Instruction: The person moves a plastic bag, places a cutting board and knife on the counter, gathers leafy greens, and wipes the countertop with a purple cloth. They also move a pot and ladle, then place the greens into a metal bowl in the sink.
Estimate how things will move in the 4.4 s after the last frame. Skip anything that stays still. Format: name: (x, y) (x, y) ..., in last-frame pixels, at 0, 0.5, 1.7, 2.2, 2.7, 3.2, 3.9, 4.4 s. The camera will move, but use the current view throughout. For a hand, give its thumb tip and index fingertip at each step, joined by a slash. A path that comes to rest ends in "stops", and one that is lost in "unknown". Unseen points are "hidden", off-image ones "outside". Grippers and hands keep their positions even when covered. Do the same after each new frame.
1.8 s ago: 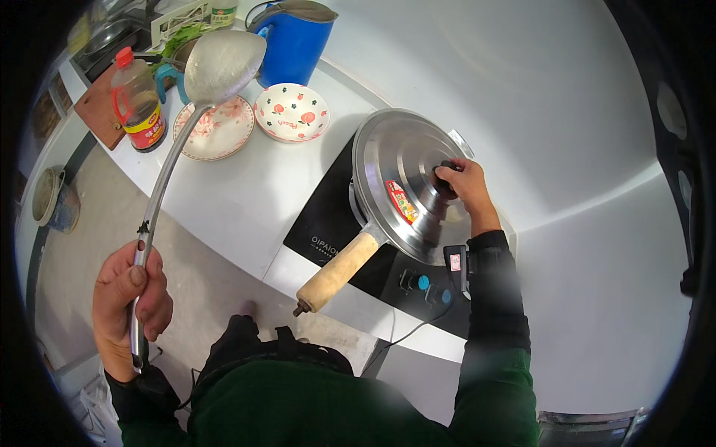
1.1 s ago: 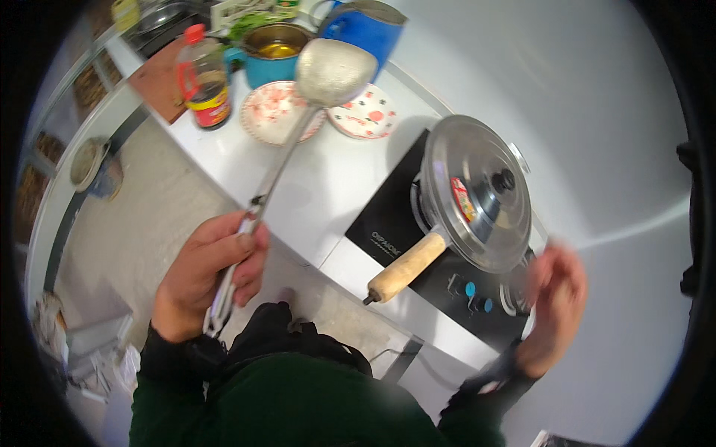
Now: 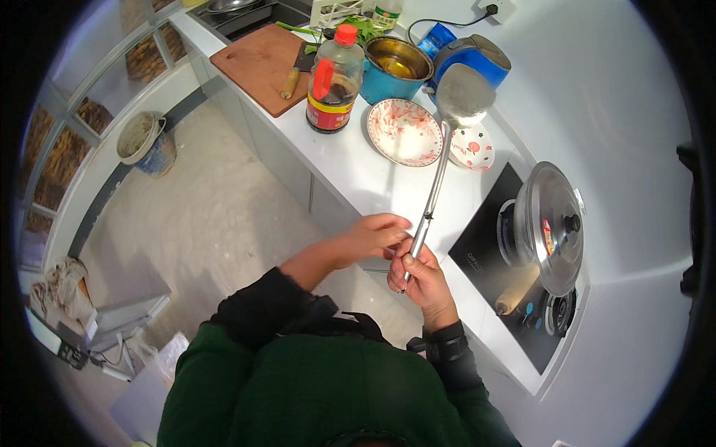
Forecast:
metal spatula: (441, 168) (414, 171) (403, 153) (377, 143) (365, 148) stops
left hand: (405, 228)/(409, 229) (236, 217)/(241, 213) (251, 148)/(257, 149) (253, 151)/(260, 157) (206, 176)/(216, 177) (147, 280)/(157, 286) (115, 235)/(124, 243) (105, 192)/(111, 200)
right hand: (410, 256)/(403, 255) (405, 246)/(397, 246) (422, 210)/(383, 225) (362, 178)/(333, 182) (363, 214)/(346, 224) (320, 327)/(311, 328) (221, 263)/(223, 271) (203, 186)/(210, 198)

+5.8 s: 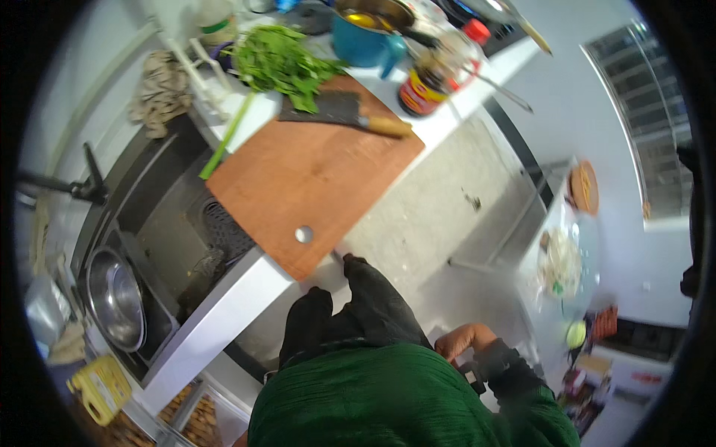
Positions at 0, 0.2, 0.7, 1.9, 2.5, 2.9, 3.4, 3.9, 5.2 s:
small leafy sprig: (473, 202) (473, 202) (473, 202) (473, 202) (473, 202) (473, 202) (473, 202) (483, 196) (555, 223)
left hand: (273, 382)/(274, 375) (266, 365)/(266, 358) (309, 347)/(304, 338) (459, 236)/(447, 232) (484, 178)/(477, 180) (470, 202)/(464, 207) (463, 202)/(462, 207) (465, 194)/(464, 198) (548, 219)/(544, 218)
right hand: (439, 372)/(445, 375) (427, 402)/(433, 406) (428, 421)/(428, 424) (514, 349)/(507, 348) (529, 207)/(525, 206) (499, 198)/(494, 198) (469, 198)/(468, 199) (474, 199)/(472, 200) (556, 237)/(557, 238)

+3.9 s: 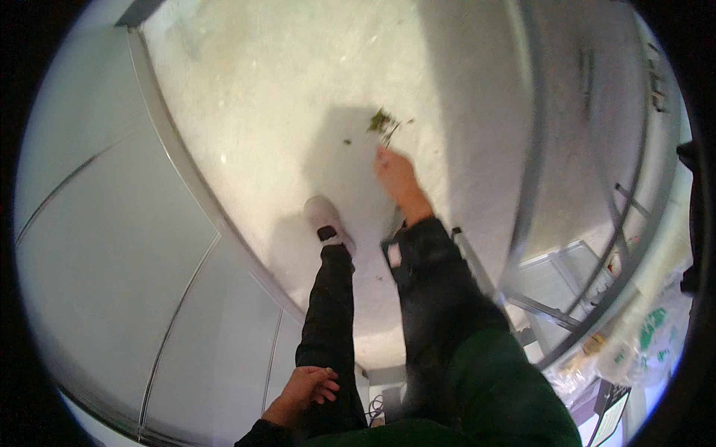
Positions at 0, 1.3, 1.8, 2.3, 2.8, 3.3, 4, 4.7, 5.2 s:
small leafy sprig: (384, 124) (659, 229) hidden hidden hidden hidden hidden hidden hidden
translucent plastic bag with green print: (647, 335) (647, 335) (647, 335) (655, 283) hidden hidden hidden hidden hidden
left hand: (329, 369)/(335, 378) (637, 201)/(619, 194) unknown
right hand: (376, 160)/(377, 151) (640, 328)/(653, 293) unknown

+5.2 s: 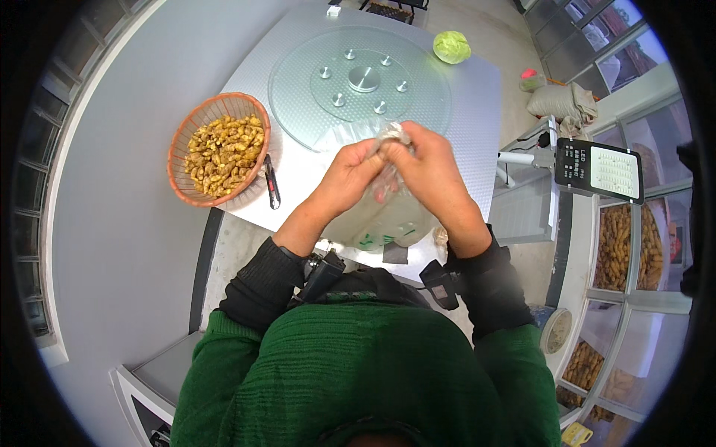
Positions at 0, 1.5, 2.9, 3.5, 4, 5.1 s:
translucent plastic bag with green print: (380, 207) (372, 205) (396, 217) (396, 208) (397, 220) (396, 212)
left hand: (382, 150)/(394, 152) (380, 159)/(393, 147) (394, 180)/(394, 180) (405, 158)/(405, 156) (411, 162)/(403, 158) (396, 155)/(393, 145)
right hand: (389, 144)/(393, 133) (398, 175)/(396, 170) (411, 146)/(408, 155) (420, 145)/(417, 150) (419, 152)/(409, 147) (407, 152)/(408, 146)

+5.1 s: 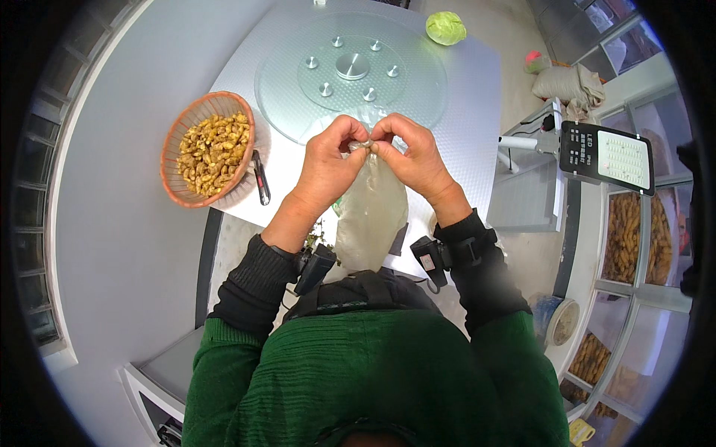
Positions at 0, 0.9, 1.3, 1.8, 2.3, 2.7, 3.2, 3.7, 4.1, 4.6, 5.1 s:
translucent plastic bag with green print: (369, 210) (408, 187) (342, 295) outside (325, 418) (284, 352) (255, 332) (216, 338) (206, 329) (199, 326) (231, 331)
grey cabinet door: hidden hidden (357, 437) (357, 437) (357, 437) (357, 437) (357, 437) (274, 403) (281, 412) (295, 391) (361, 379)
left hand: (368, 149)/(362, 138) (398, 128)/(399, 116) (414, 200)/(403, 187) (359, 403)/(341, 410) (316, 384)/(305, 387) (262, 369)/(248, 367) (227, 403)/(228, 409) (219, 415)/(215, 416) (219, 415)/(215, 415) (241, 394)/(238, 389) (314, 388)/(319, 378)
right hand: (378, 144)/(379, 138) (412, 127)/(406, 115) (429, 185)/(422, 179) (379, 404)/(335, 379) (320, 372)/(296, 365) (289, 309)/(278, 307) (274, 285)/(264, 280) (236, 295)/(232, 289) (218, 285)/(213, 283) (201, 286)/(198, 289) (235, 302)/(232, 303)

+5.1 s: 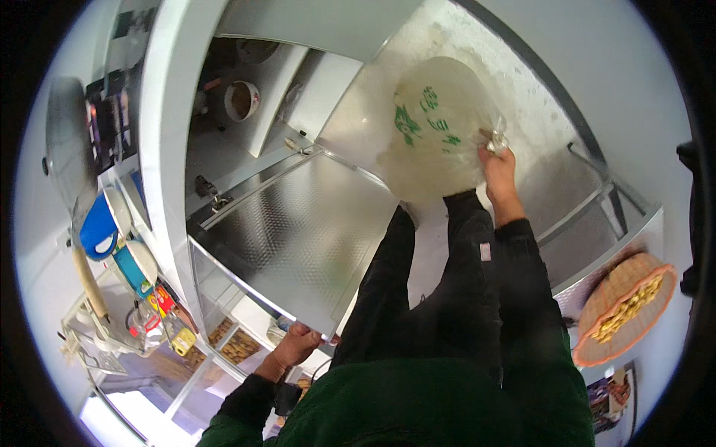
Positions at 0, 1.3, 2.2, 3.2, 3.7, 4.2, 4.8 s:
translucent plastic bag with green print: (436, 129) (313, 84) hidden hidden hidden hidden hidden
grey cabinet door: (300, 240) (284, 252) (266, 139) stops
left hand: (317, 334)/(329, 328) (306, 360)/(309, 357) (276, 75)/(286, 67) (254, 268)/(258, 258) (285, 344)/(286, 339) (303, 367)/(303, 364) (284, 367)/(289, 366)
right hand: (479, 149)/(479, 135) (368, 147)/(375, 139) (572, 210)/(566, 189) (382, 177)/(411, 190) (261, 238)/(261, 228) (242, 318)/(244, 310) (219, 327)/(221, 322)

